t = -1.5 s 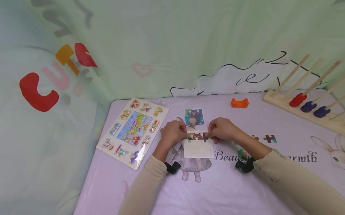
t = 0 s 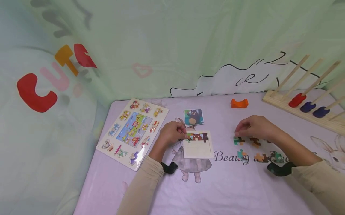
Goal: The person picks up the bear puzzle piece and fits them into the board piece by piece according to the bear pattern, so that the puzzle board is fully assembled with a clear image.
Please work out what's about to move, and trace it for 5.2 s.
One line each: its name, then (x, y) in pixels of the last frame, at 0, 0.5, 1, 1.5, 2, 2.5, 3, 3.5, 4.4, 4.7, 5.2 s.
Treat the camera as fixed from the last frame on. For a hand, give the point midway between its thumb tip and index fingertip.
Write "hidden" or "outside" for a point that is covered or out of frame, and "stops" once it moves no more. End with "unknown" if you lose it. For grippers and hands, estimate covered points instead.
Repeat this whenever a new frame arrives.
green and teal jigsaw piece: (239, 141) (238, 141) (238, 141) (238, 141) (238, 141) (234, 140) (225, 140) (216, 142) (200, 144) (196, 144) (191, 143)
right hand: (242, 134) (247, 138) (247, 140) (247, 140) (247, 140) (243, 139) (235, 138) (225, 140) (209, 141) (206, 141) (202, 142)

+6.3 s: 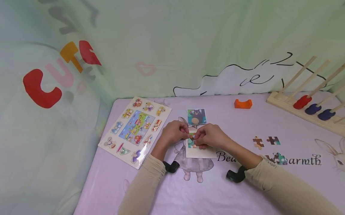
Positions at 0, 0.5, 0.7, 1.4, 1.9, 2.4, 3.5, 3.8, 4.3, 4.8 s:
right hand: (202, 142) (203, 142) (204, 142) (205, 139) (205, 139) (205, 140) (205, 140) (205, 139) (208, 138) (223, 131)

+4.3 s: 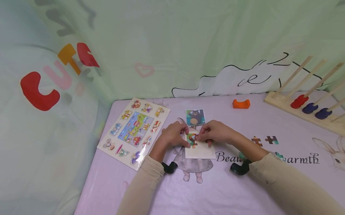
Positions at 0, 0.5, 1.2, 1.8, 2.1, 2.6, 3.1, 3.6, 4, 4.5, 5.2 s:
right hand: (207, 139) (222, 131) (245, 132) (257, 135) (260, 136) stops

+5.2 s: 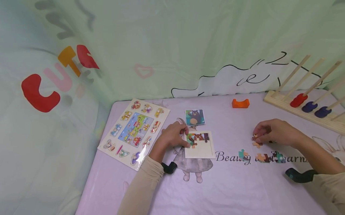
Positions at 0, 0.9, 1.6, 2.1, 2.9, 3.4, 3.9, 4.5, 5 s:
brown and orange bear jigsaw piece: (257, 140) (249, 140) (230, 138) (219, 138) (207, 140) (200, 142) (197, 144) stops
right hand: (261, 138) (253, 135) (236, 133) (225, 134) (214, 137) (210, 138) stops

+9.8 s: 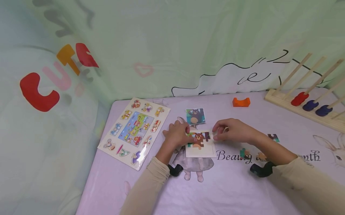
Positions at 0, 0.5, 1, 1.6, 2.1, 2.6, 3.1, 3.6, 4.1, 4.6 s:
dark brown and teal jigsaw piece: (273, 137) (273, 137) (273, 137) (272, 138) (272, 137) (272, 137) (272, 137) (272, 137) (266, 135) (253, 136)
right hand: (220, 135) (242, 130) (262, 128) (277, 134) (282, 136) (282, 137) (282, 137) (282, 137) (276, 135) (262, 135)

